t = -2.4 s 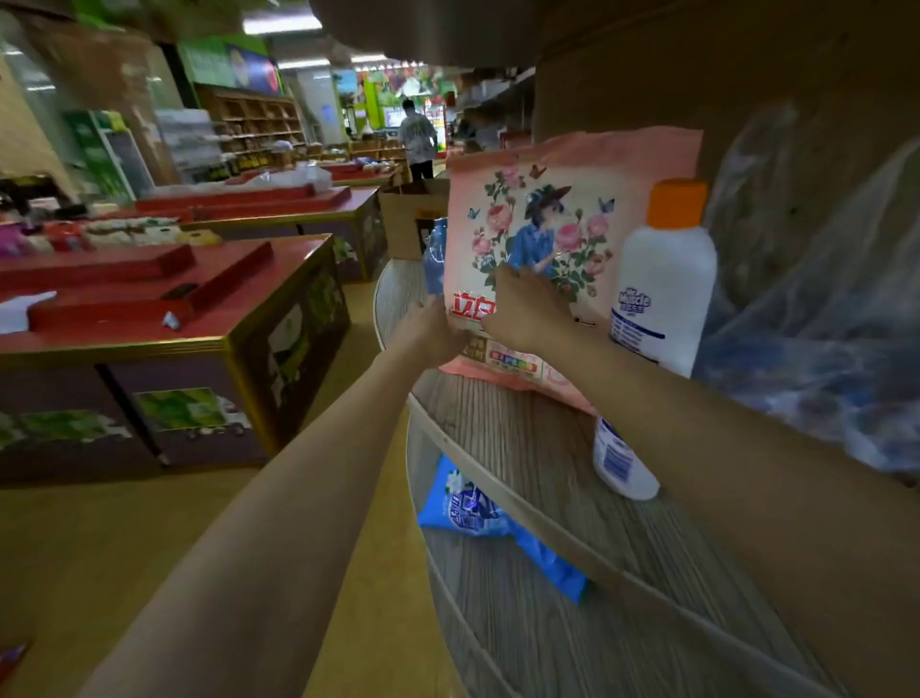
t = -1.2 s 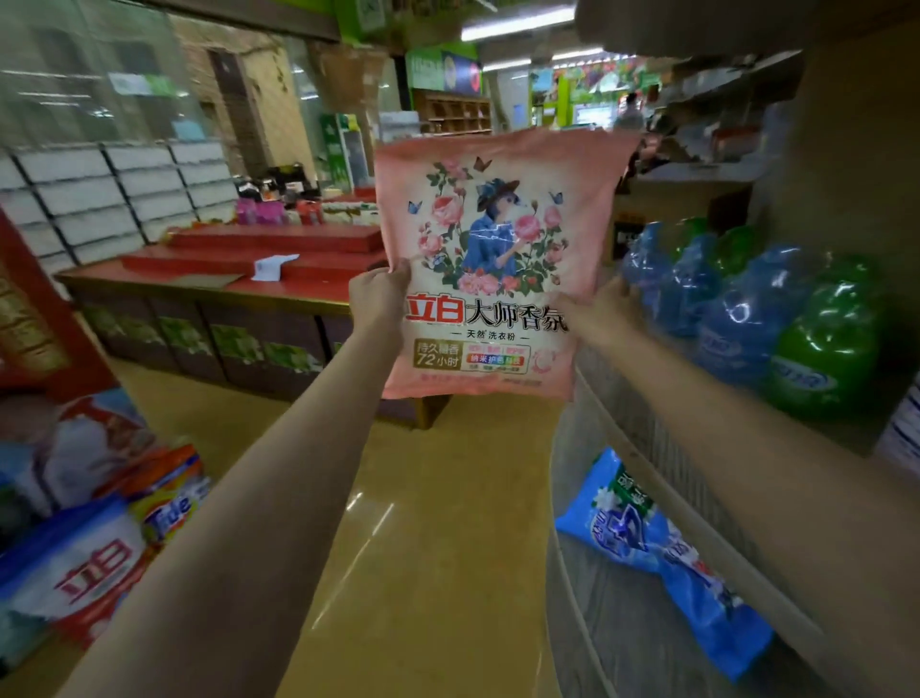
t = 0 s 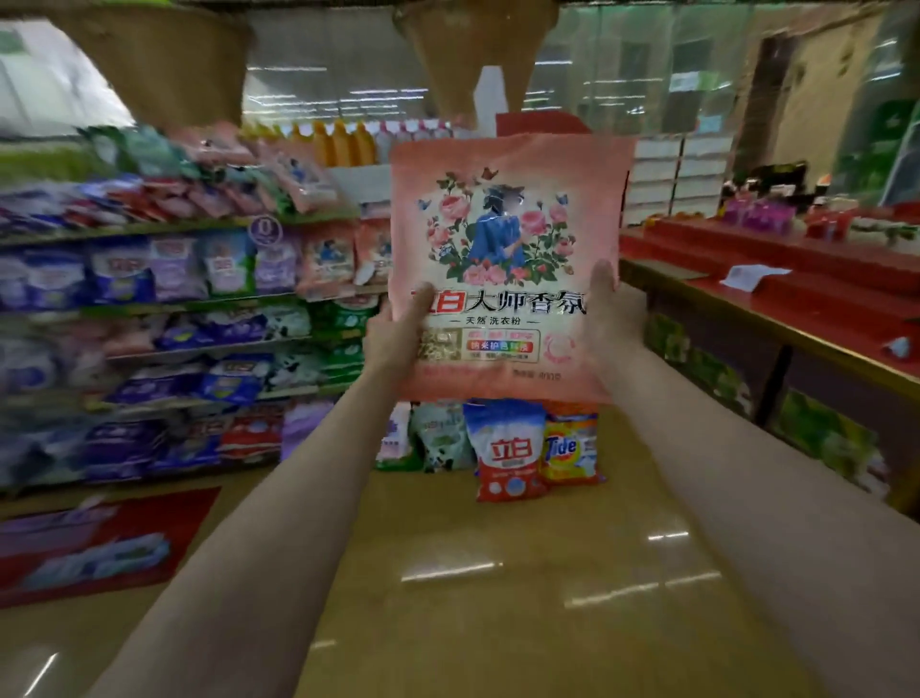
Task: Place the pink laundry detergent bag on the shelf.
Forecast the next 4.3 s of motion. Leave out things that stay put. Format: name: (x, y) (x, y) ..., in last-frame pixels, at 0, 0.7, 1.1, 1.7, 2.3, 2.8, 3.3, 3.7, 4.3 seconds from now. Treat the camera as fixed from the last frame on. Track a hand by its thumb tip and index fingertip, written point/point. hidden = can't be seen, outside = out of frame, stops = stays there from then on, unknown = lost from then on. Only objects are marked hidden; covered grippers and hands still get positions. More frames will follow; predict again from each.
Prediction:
pink laundry detergent bag: (506, 268) (394, 208) (352, 195) (330, 214) (318, 198) (296, 191) (312, 193) (330, 178) (368, 168)
left hand: (439, 280)/(425, 314) (318, 226)/(323, 266) (315, 208)/(317, 235) (289, 225)/(296, 249) (281, 208)/(273, 227) (267, 198)/(269, 216) (297, 199)/(298, 214) (318, 185)/(317, 195) (369, 180)/(371, 181)
right hand: (609, 261)/(590, 293) (424, 234)/(431, 244) (405, 204)/(406, 230) (370, 214)/(374, 239) (351, 202)/(353, 226) (329, 195)/(330, 213) (343, 197)/(344, 215) (360, 181)/(359, 198) (399, 168)/(396, 184)

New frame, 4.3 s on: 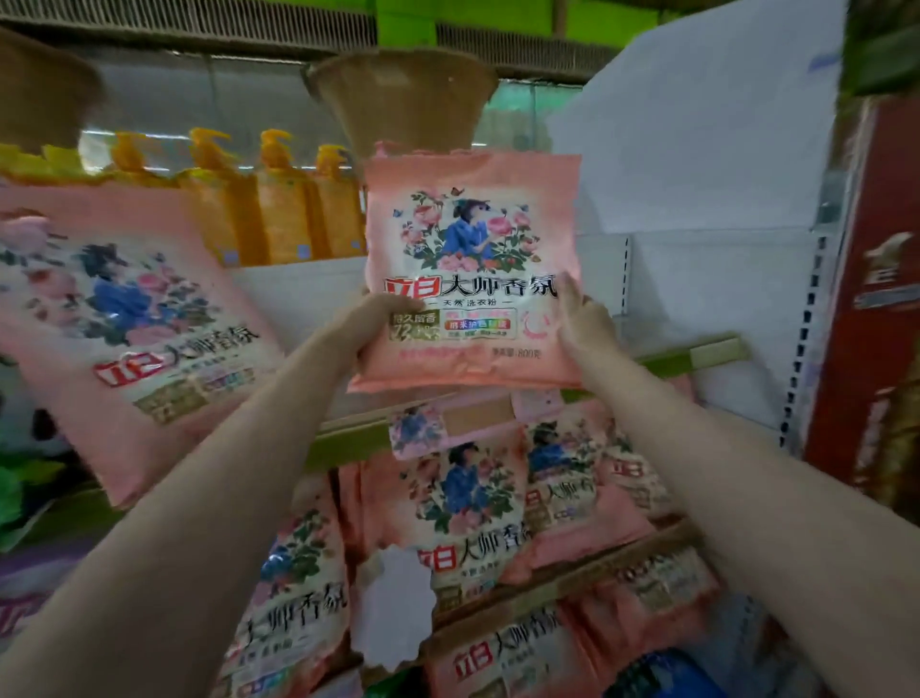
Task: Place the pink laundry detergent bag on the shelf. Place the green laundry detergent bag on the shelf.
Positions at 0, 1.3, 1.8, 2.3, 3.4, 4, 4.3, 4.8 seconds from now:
pink laundry detergent bag: (470, 271) (615, 242) (589, 244) (601, 239) (553, 254) stops
pink laundry detergent bag: (132, 331) (132, 331) (132, 331) (132, 331) (132, 331) (150, 327) (153, 327) (163, 327)
left hand: (424, 311)/(415, 308) (561, 312)/(548, 284) (552, 310)/(530, 286) (541, 322)/(530, 323) (262, 335)/(245, 332) (100, 360)/outside (94, 363)/outside (150, 365)/(145, 393)
right hand: (562, 267)/(550, 325) (625, 303)/(641, 254) (597, 313)/(608, 293) (609, 311)/(610, 315) (346, 337)/(335, 322) (239, 360)/(229, 344) (253, 362)/(245, 347) (276, 353)/(295, 347)

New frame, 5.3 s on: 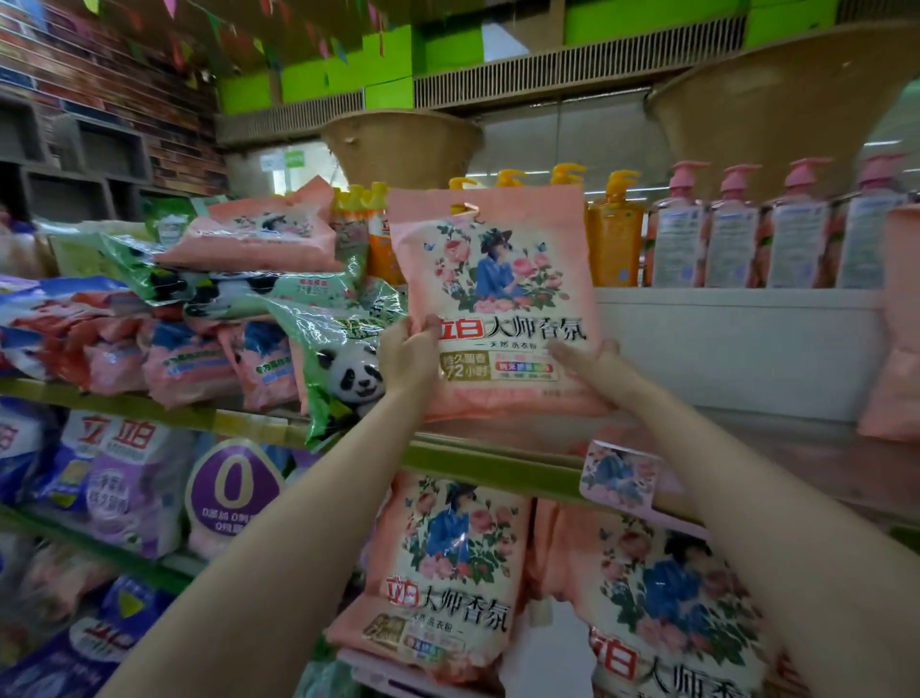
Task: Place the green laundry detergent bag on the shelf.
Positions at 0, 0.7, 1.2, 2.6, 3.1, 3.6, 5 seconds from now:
pink laundry detergent bag: (497, 302) (901, 275) outside outside stops
left hand: (436, 317)/(443, 324) (842, 410)/(827, 386) outside (773, 418)/(737, 388) (572, 378)/(552, 358) (396, 368)/(378, 353) (212, 233)/(185, 244)
right hand: (547, 341)/(591, 348) outside outside outside (685, 387)/(682, 361) (490, 375)/(494, 349) (286, 252)/(322, 236)

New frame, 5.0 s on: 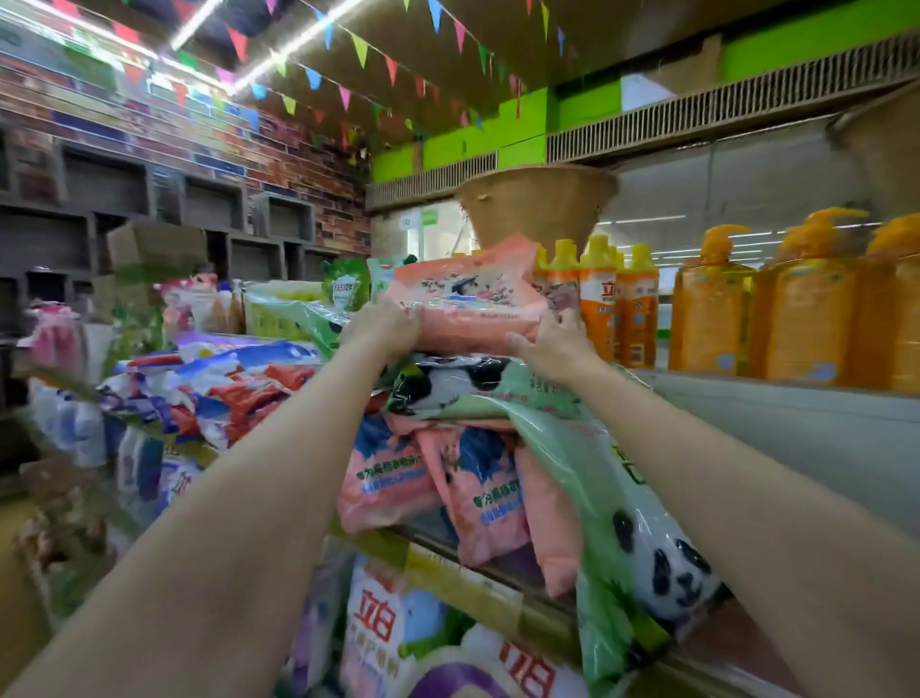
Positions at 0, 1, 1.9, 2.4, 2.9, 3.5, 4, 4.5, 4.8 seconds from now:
pink laundry detergent bag: (467, 302) (592, 216) hidden hidden hidden hidden hidden hidden hidden
left hand: (421, 307)/(385, 318) (525, 327)/(493, 282) unknown
right hand: (508, 332)/(547, 308) (657, 339)/(672, 294) unknown

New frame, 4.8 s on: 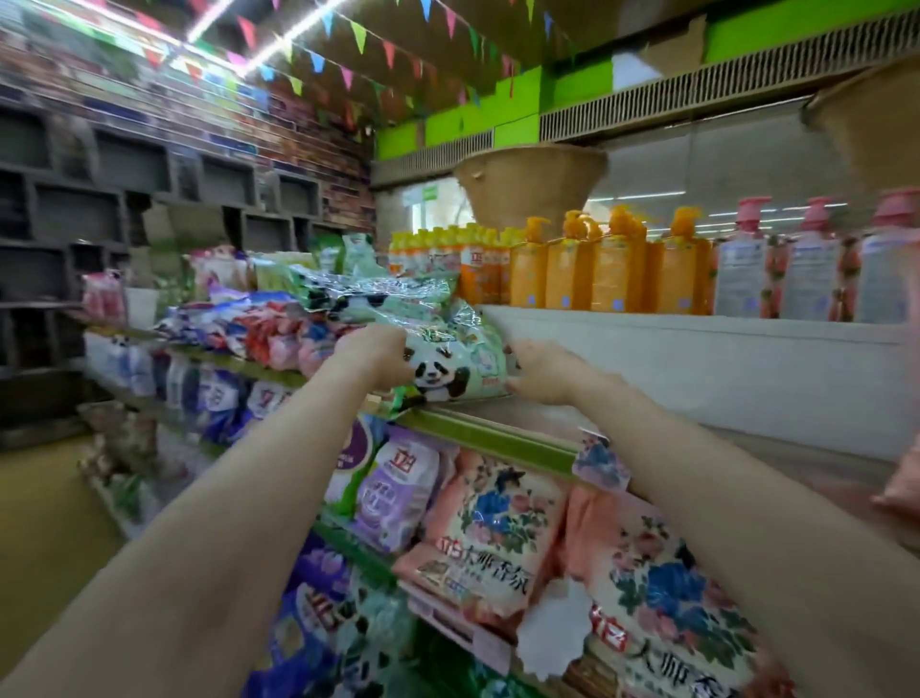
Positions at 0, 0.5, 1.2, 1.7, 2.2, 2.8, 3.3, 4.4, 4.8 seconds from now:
green panda laundry detergent bag: (391, 295) (391, 295) (390, 293) (391, 296) (405, 251) (593, 300) (690, 336) stops
left hand: (412, 368)/(400, 353) (353, 337)/(350, 328) (366, 290)/(340, 301) (373, 289)/(351, 305) (381, 269)/(354, 270) (562, 325)/(546, 314) (648, 385)/(631, 358) (562, 392)/(556, 381) (447, 363)/(438, 359)
right hand: (500, 378)/(507, 348) (422, 344)/(431, 317) (408, 298)/(436, 321) (398, 302)/(442, 312) (427, 281)/(459, 273) (624, 341)/(659, 324) (735, 414)/(747, 390) (683, 425)/(702, 422) (549, 392)/(561, 373)

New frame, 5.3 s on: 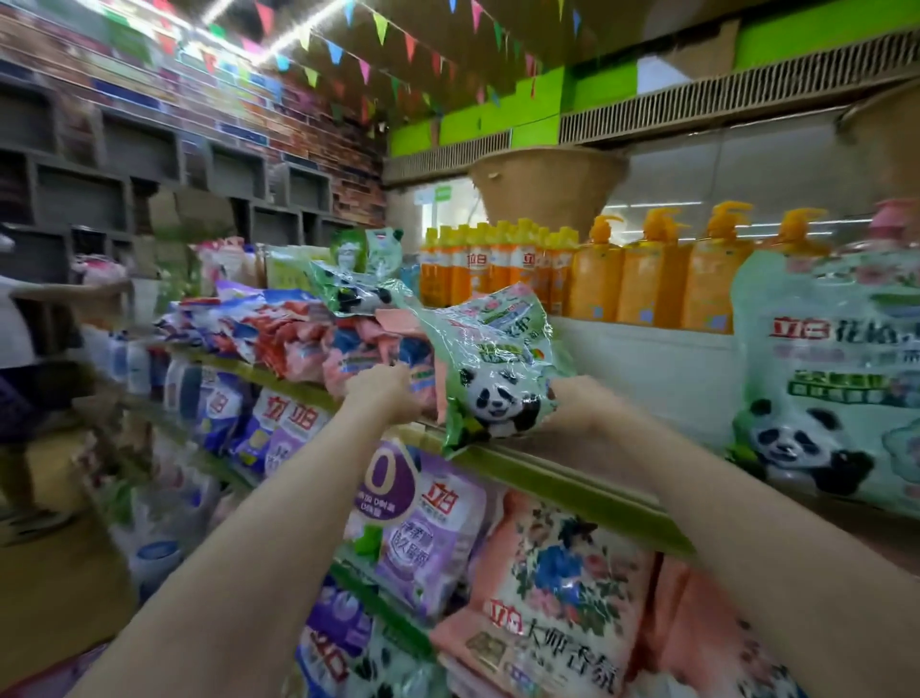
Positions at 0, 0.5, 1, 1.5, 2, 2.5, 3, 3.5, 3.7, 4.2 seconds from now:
green panda laundry detergent bag: (489, 367) (501, 364) (504, 357) (586, 332) (870, 356) (858, 389) (860, 381) (878, 380) (883, 388) (883, 388)
left hand: (431, 398)/(400, 390) (506, 398)/(465, 415) (456, 355)/(450, 365) (524, 321)/(517, 334) (770, 384)/(761, 390) (786, 446)/(759, 438) (768, 446)/(724, 427) (701, 441)/(672, 434) (673, 440)/(648, 436) (798, 506)/(790, 507)
right hand: (527, 424)/(543, 407) (538, 426)/(552, 395) (546, 377)/(585, 396) (618, 382)/(646, 403) outside (915, 504)/outside (915, 494)/outside (824, 460)/(832, 473) (756, 444)/(768, 454) (763, 451)/(773, 460)

